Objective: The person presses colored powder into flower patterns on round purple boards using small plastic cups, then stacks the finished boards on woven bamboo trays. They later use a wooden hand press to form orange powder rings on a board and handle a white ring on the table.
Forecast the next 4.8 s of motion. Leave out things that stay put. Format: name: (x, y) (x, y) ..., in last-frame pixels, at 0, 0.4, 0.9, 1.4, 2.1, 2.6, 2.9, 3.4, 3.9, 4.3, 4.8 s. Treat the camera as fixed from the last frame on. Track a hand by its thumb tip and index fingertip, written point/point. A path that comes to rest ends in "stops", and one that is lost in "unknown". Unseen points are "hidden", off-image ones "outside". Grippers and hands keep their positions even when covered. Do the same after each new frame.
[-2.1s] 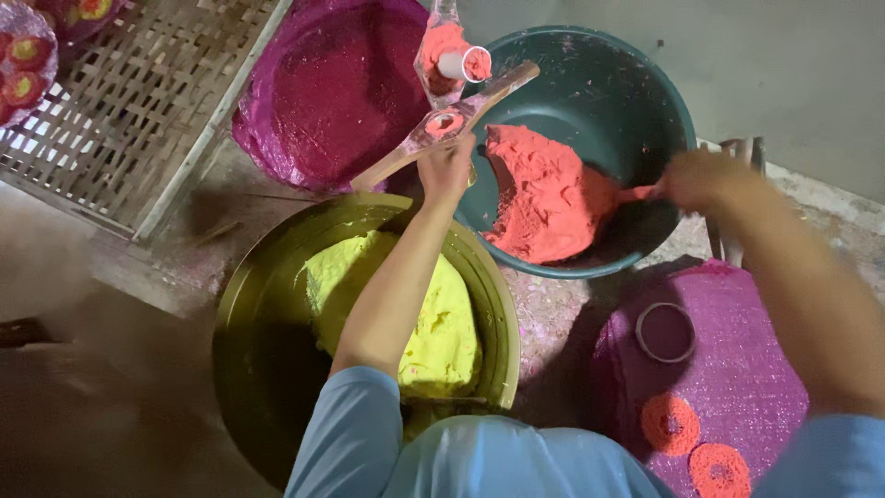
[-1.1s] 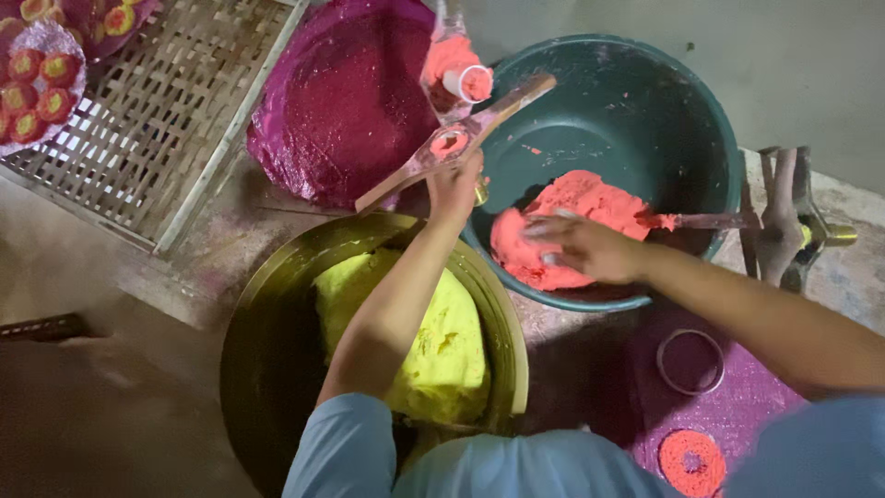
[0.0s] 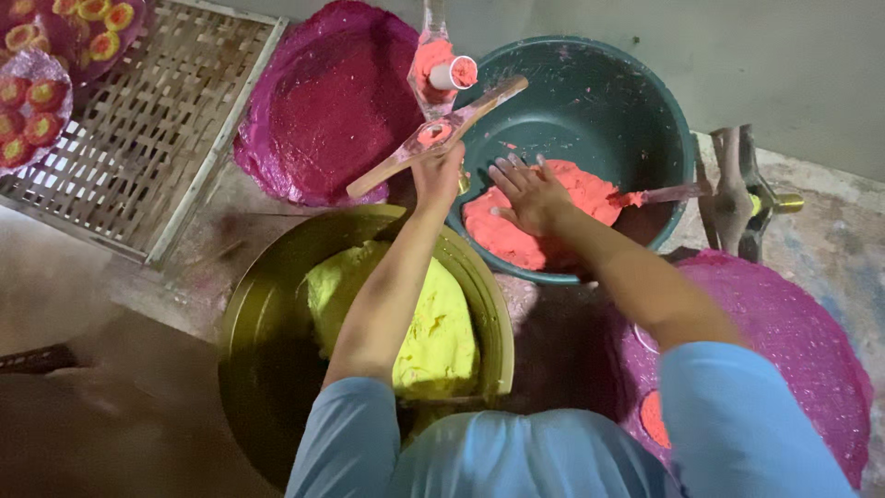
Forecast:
wooden hand press: (436, 111) (442, 115) (439, 114) (456, 110) (512, 202) (485, 165) (496, 160) (520, 227) (515, 215) (460, 179) (464, 183)
dough-coated spatula: (655, 195) (645, 206) (514, 187) (588, 250) (545, 240) (536, 221) (533, 218) (524, 258) (535, 251) (540, 213) (612, 146)
left hand: (459, 147)/(457, 151) (464, 149)/(463, 158) (462, 147)/(461, 150) (482, 138)/(469, 133) (520, 235)/(517, 201) (504, 202)/(497, 164) (503, 194)/(492, 145) (523, 249)/(528, 200) (525, 255)/(525, 196) (486, 216)/(461, 172) (447, 238)/(457, 219)
right hand: (488, 195)/(488, 153) (645, 207)/(666, 203) (536, 200)/(541, 201) (614, 260)/(597, 248) (616, 281)/(599, 252) (586, 277)/(570, 251) (571, 269)/(564, 238) (567, 276)/(562, 266) (595, 268)/(576, 251) (594, 260)/(589, 233) (670, 198)/(654, 152)

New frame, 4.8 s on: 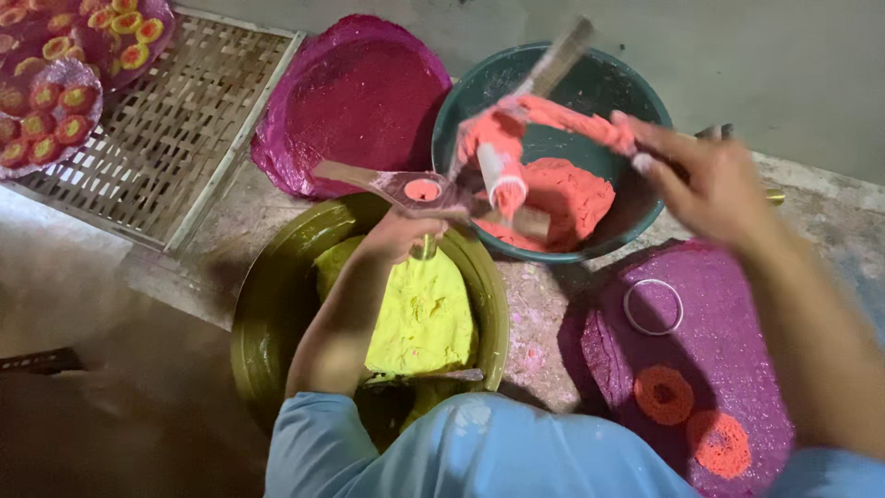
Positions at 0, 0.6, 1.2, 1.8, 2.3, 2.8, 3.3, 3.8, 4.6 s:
wooden hand press: (459, 173) (463, 138) (491, 167) (468, 145) (561, 230) (635, 497) (742, 387) outside (837, 451)
dough-coated spatula: (588, 126) (536, 173) (582, 155) (567, 136) (568, 177) (570, 217) (570, 217) (570, 217) hidden
white plastic ring: (653, 307) (653, 307) (653, 307) (653, 307) (653, 307) (653, 307) (653, 307) (653, 307) (659, 401)
left hand: (443, 224)/(452, 208) (465, 193)/(471, 181) (498, 197)/(485, 153) (485, 182)/(458, 141) (524, 284)/(550, 279) (619, 487)/(621, 434) (691, 412)/(711, 369) (588, 368)/(560, 315) (649, 420)/(646, 388)
right hand: (639, 169)/(622, 127) (567, 192)/(559, 173) (611, 189)/(594, 173) (596, 182)/(593, 152) (652, 183)/(655, 114) outside (806, 497)/(771, 425) outside/(846, 483) outside/(803, 494)

